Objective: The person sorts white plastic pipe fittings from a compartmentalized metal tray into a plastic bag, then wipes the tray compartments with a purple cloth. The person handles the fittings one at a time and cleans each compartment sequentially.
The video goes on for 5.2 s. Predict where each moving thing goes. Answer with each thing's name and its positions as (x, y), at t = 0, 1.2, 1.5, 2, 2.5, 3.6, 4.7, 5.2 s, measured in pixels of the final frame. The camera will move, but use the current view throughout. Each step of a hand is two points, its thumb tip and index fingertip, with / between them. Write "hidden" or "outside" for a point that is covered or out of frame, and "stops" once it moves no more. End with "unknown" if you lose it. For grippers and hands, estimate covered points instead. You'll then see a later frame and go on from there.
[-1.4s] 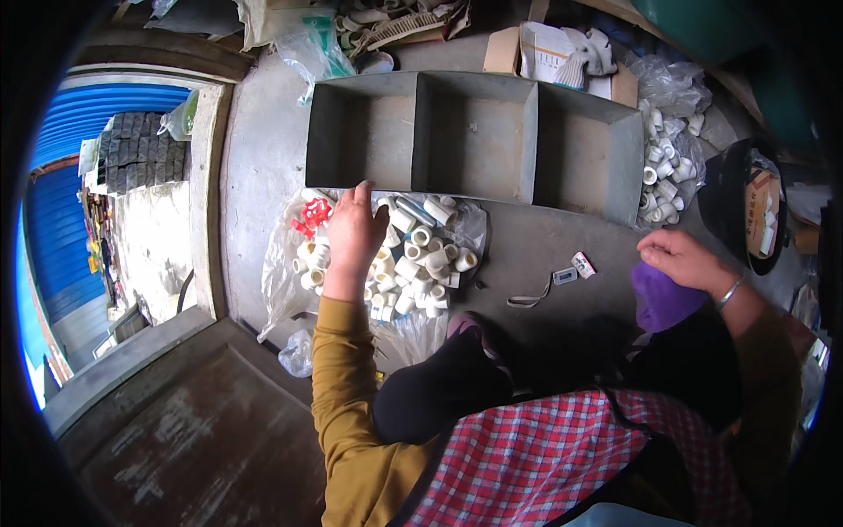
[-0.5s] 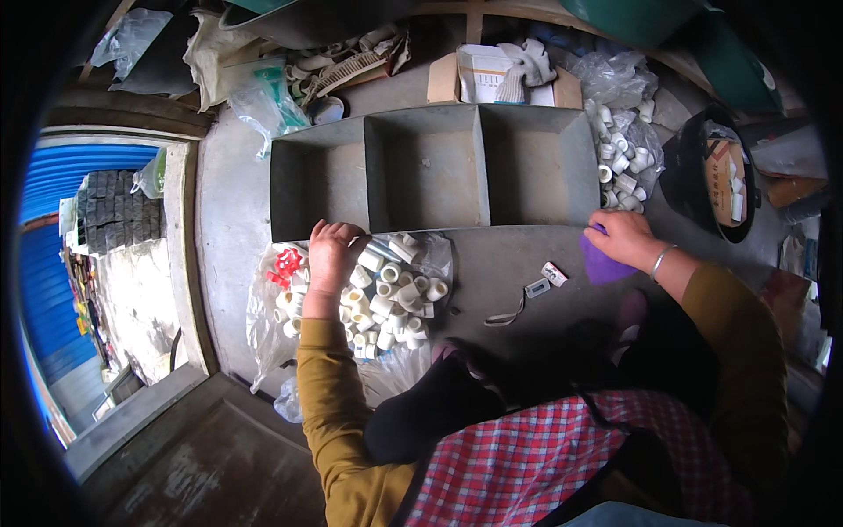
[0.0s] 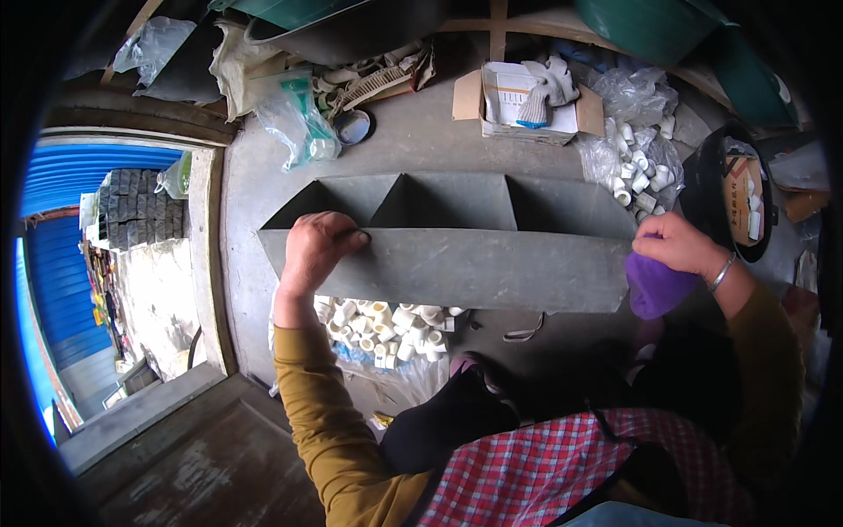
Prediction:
gray three-compartment metal tray: (448, 240) (469, 203) (460, 213) (436, 204) (441, 175) (427, 199) (427, 163) (434, 188)
purple cloth: (656, 285) (641, 295) (603, 302) (580, 291) (608, 251) (600, 259) (596, 239) (600, 278)
left hand: (361, 240)/(350, 232) (274, 245)/(294, 229) (271, 235)/(283, 219) (245, 233)/(254, 219) (248, 181)/(254, 191) (287, 192)/(287, 215) (275, 213)/(286, 202) (271, 201)/(275, 208)
right hand: (636, 247)/(640, 249) (625, 280)/(633, 234) (587, 275)/(591, 253) (563, 254)/(581, 214) (583, 209)/(595, 213) (586, 224)/(583, 225) (596, 215)/(604, 194) (594, 249)/(603, 231)

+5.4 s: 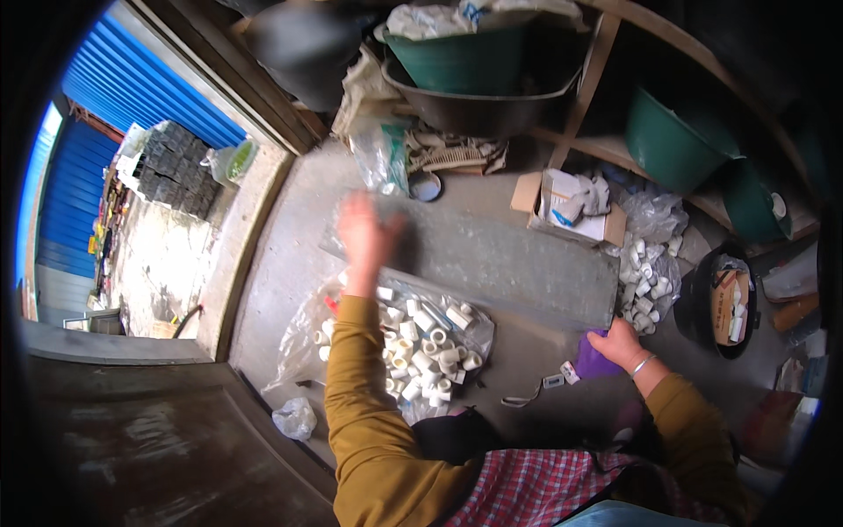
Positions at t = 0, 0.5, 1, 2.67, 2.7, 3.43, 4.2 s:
gray three-compartment metal tray: (477, 257) (496, 272) (501, 274) (488, 245) (492, 247) (502, 236) (492, 227)
purple cloth: (594, 358) (652, 345) (659, 331) (629, 267) (625, 263) (623, 334) (620, 327)
left hand: (398, 218)/(370, 192) (493, 274)/(495, 239) (481, 288)/(482, 261) (496, 285)/(493, 280) (498, 285)/(495, 279) (514, 209)/(516, 189) (353, 209)/(363, 210)
right hand: (589, 335)/(598, 323) (643, 323)/(641, 303) (654, 306)/(652, 288) (595, 311)/(605, 298) (590, 309)/(599, 295) (617, 314)/(627, 273) (612, 304)/(616, 283)

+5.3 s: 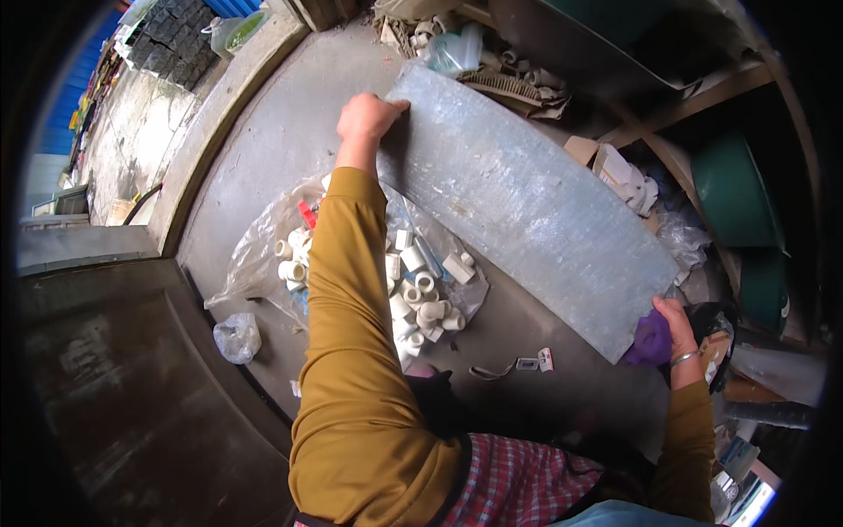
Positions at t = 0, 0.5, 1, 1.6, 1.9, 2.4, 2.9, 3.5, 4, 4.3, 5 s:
gray three-compartment metal tray: (524, 211) (510, 178) (495, 174) (499, 197) (495, 213) (501, 199) (489, 183) (485, 211) (490, 216) stops
purple cloth: (649, 340) (613, 330) (586, 332) (578, 350) (544, 377) (561, 365) (621, 359) (639, 352) (687, 310) (676, 284) (543, 239)
left hand: (405, 107)/(379, 112) (316, 100)/(336, 100) (335, 97)/(310, 99) (504, 198)/(526, 151) (483, 226)/(505, 191) (473, 255)/(484, 235) (481, 236)/(480, 235) (464, 269)/(465, 268) (678, 341)/(687, 270) (649, 265)/(625, 258) (555, 185)/(556, 180)
right hand: (656, 298)/(656, 312) (624, 300)/(631, 280) (582, 307)/(590, 297) (592, 309)/(580, 301) (549, 341)/(562, 314) (562, 337)/(573, 333) (618, 333)/(625, 312) (641, 339)/(647, 315) (724, 295)/(707, 272) (728, 271)/(714, 258) (622, 268)/(644, 247)

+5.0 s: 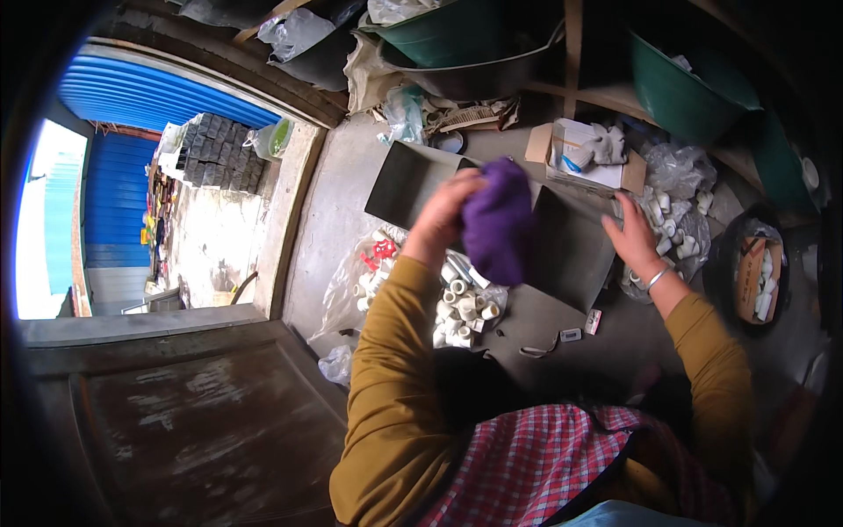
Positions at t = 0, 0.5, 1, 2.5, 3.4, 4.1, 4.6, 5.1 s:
gray three-compartment metal tray: (485, 221) (495, 222) (500, 222) (502, 218) (491, 227) stops
purple cloth: (498, 221) (399, 142) (420, 160) (448, 163) (422, 219) (439, 179) (421, 169) (435, 176)
left hand: (484, 181)/(493, 176) (412, 146)/(394, 147) (403, 155)/(403, 150) (445, 165)/(448, 155) (417, 213)/(416, 218) (456, 199)/(464, 193) (423, 176)/(423, 171) (450, 195)/(459, 194)
right hand: (608, 218)/(620, 191) (612, 240)/(627, 216) (618, 244)/(631, 218) stops

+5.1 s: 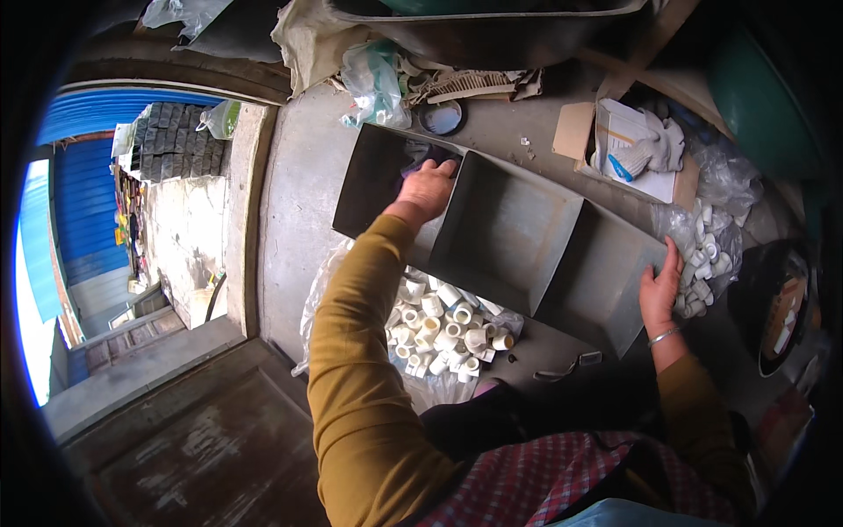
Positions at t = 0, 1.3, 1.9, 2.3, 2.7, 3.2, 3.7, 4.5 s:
gray three-compartment metal tray: (506, 232) (502, 238) (507, 237) (505, 237) (496, 238) (494, 238) (492, 241) (493, 247)
purple cloth: (424, 162) (416, 226) (425, 171) (415, 199) (418, 199) (387, 228) (406, 234) (484, 201)
left hand: (446, 187)/(457, 184) (393, 218)/(389, 214) (437, 191)/(450, 181) (407, 218)/(397, 209) (413, 211)/(416, 201) (383, 234)/(380, 234) (391, 249)/(402, 242) (488, 194)/(471, 174)
right hand: (653, 267)/(669, 236) (651, 263)/(664, 232) (654, 265)/(669, 233) (654, 262)/(668, 231) (649, 258)/(661, 227) (651, 259)/(661, 227) (647, 256)/(657, 225) (635, 264)/(648, 229)

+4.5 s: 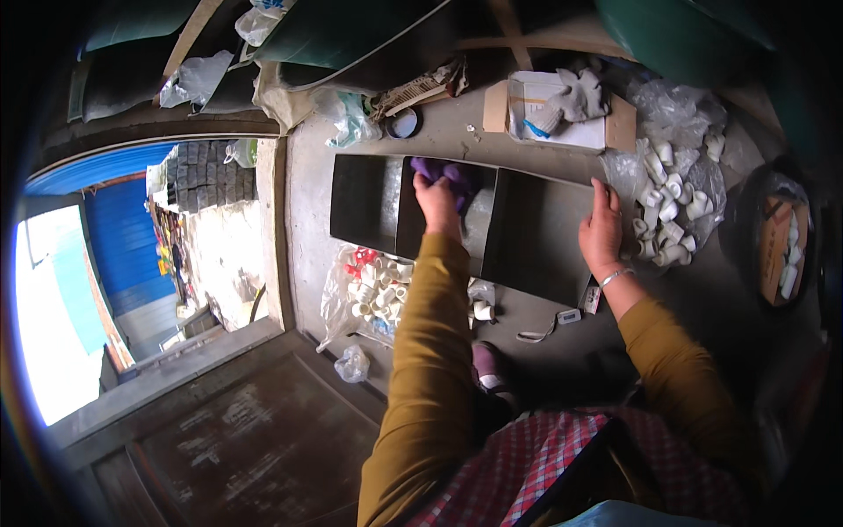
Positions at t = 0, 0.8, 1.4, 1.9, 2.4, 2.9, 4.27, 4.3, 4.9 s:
purple cloth: (445, 182) (486, 183) (474, 169) (488, 180) (477, 183) (484, 170) (462, 224) (457, 225) (488, 198)
left hand: (447, 175)/(433, 162) (486, 205)/(493, 186) (497, 187)/(494, 172) (483, 196)/(486, 192) (460, 178)/(452, 169) (490, 185)/(498, 179) (469, 228)/(453, 210) (466, 227)/(448, 205) (486, 206)/(501, 195)

